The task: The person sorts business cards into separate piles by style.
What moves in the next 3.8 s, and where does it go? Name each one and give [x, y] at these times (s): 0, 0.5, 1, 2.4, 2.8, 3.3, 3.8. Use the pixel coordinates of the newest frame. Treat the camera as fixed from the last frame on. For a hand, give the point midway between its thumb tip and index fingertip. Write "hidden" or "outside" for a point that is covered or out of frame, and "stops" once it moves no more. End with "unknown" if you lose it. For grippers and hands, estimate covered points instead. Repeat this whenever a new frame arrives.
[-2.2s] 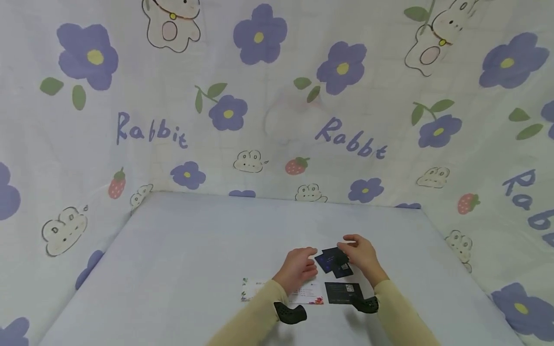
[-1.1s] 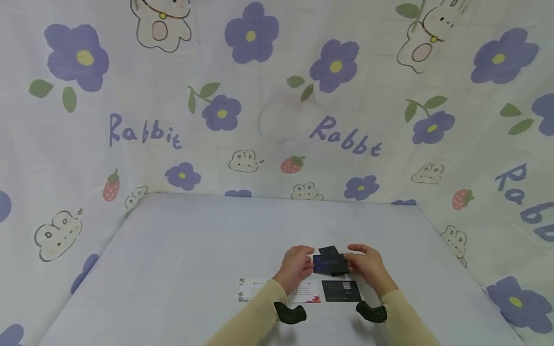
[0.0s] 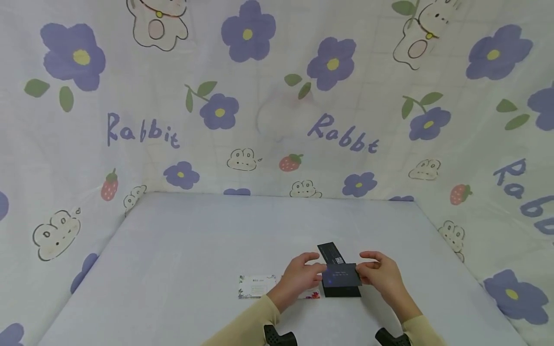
dark blue business card: [341, 275] [343, 278] [343, 285] stops
left hand: [323, 252] [325, 254] [327, 260] [310, 248] [278, 234] [255, 232] [255, 232]
right hand: [356, 254] [358, 257] [357, 262] [355, 246] [352, 235] [346, 236] [343, 237]

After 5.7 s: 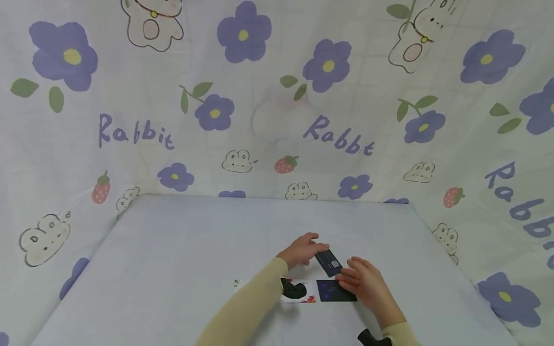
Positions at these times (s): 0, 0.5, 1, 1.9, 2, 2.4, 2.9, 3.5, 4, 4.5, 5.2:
black business card with QR code: [329, 262] [326, 261] [324, 260] [325, 258] [325, 257] [333, 264] [334, 279] [333, 281] [335, 286] [334, 295] [337, 293]
left hand: [324, 234] [314, 237] [311, 236] [308, 233] [309, 233] [311, 239] [310, 254] [310, 255] [312, 259] [315, 263] [318, 262]
right hand: [348, 250] [349, 239] [347, 239] [344, 236] [345, 236] [350, 242] [350, 254] [348, 256] [349, 260] [353, 261] [353, 262]

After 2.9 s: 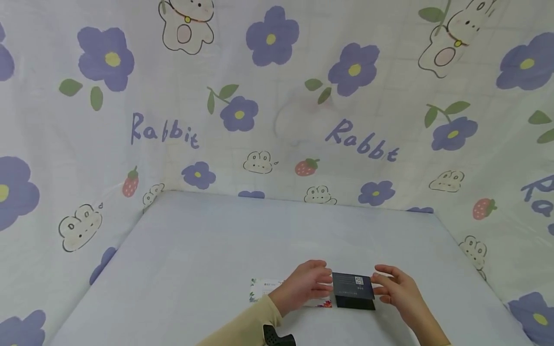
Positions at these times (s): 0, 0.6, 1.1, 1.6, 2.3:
black business card with QR code: [353, 285] [353, 287] [355, 293] [353, 301] [355, 300]
left hand: [328, 258] [328, 259] [331, 263] [334, 268] [337, 267]

